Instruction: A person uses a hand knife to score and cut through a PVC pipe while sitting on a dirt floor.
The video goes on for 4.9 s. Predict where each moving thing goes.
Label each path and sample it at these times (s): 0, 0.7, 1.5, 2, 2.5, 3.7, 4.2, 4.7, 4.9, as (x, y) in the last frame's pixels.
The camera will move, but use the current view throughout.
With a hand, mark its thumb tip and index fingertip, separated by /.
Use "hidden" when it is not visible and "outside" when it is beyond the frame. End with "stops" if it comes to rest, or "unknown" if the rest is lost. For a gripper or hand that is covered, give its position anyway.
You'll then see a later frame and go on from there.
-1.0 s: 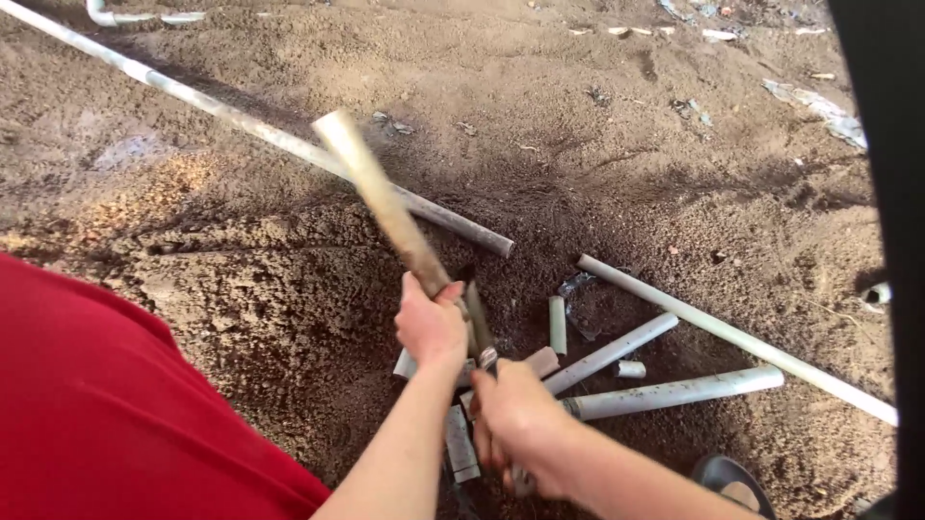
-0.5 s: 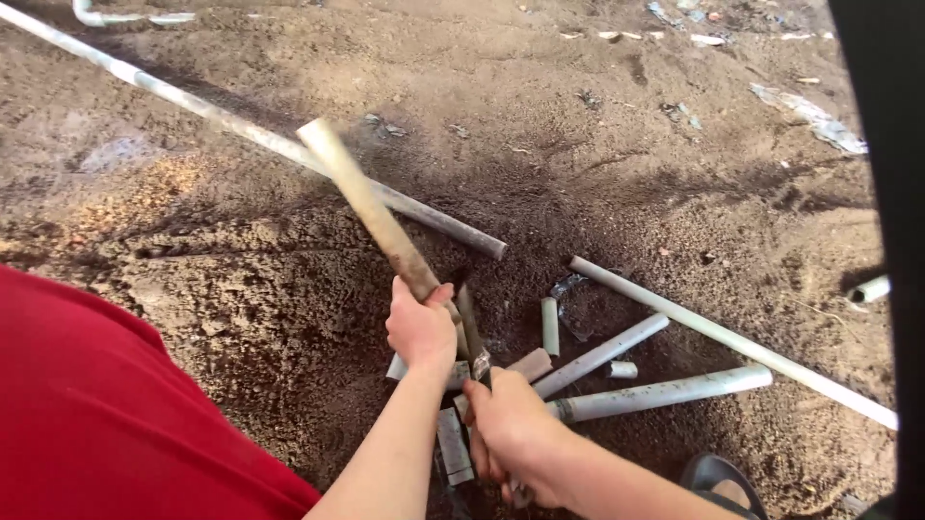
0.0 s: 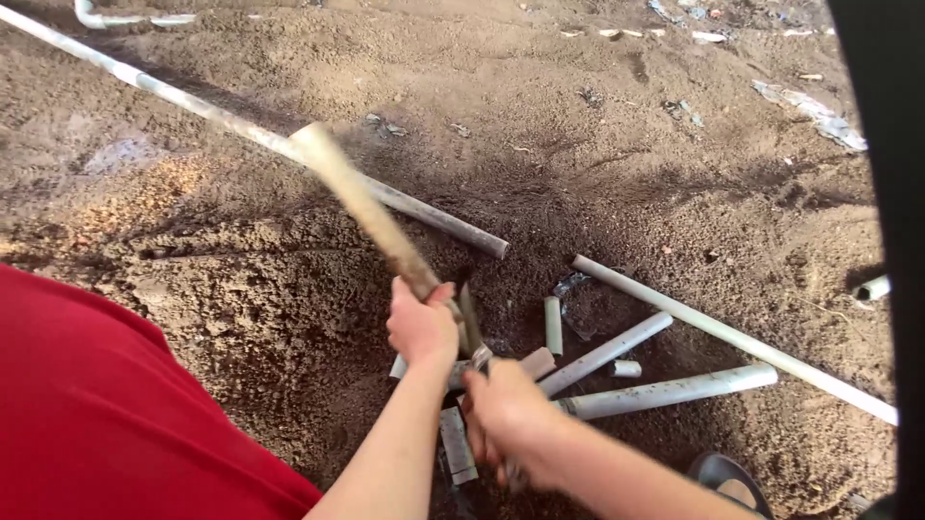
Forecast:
dirty beige PVC pipe: (390, 243) (404, 241) (395, 247) (393, 240) (423, 232) (400, 240) (426, 234) (430, 234) (318, 204)
serrated hand knife: (480, 357) (486, 364) (482, 365) (481, 366) (492, 351) (484, 361) (497, 355) (501, 353) (520, 295)
left hand: (439, 285)/(429, 286) (447, 290)/(438, 290) (442, 287)/(429, 291) (444, 286)/(425, 286) (464, 288)/(450, 286) (450, 286)/(431, 288) (466, 287)/(431, 274) (469, 291)/(432, 275) (417, 217)/(386, 220)
right hand: (474, 375)/(462, 409) (479, 386)/(470, 422) (474, 385)/(464, 426) (469, 390)/(463, 425) (484, 368)/(473, 405) (481, 378)/(472, 419) (486, 365)/(485, 406) (485, 361)/(485, 411) (509, 300)/(493, 334)

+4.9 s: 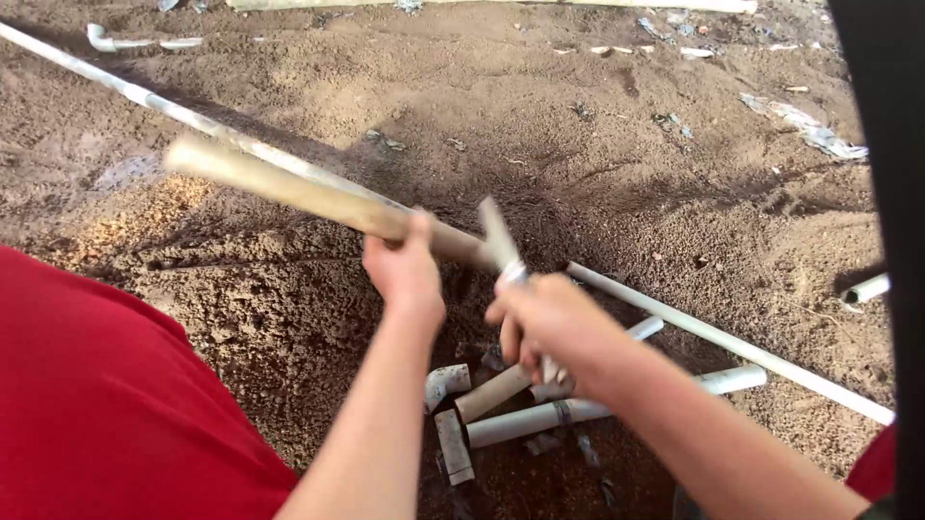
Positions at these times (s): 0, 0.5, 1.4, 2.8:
dirty beige PVC pipe: (332, 204) (414, 106) (365, 117) (422, 129)
serrated hand knife: (517, 283) (570, 255) (496, 215) (553, 192)
left hand: (423, 214)/(395, 219) (419, 96)/(437, 93) (322, 42)/(370, 56) (362, 78)/(433, 79)
right hand: (507, 288)/(493, 320) (571, 226)/(530, 251) (474, 191)/(453, 238) (535, 200)/(513, 219)

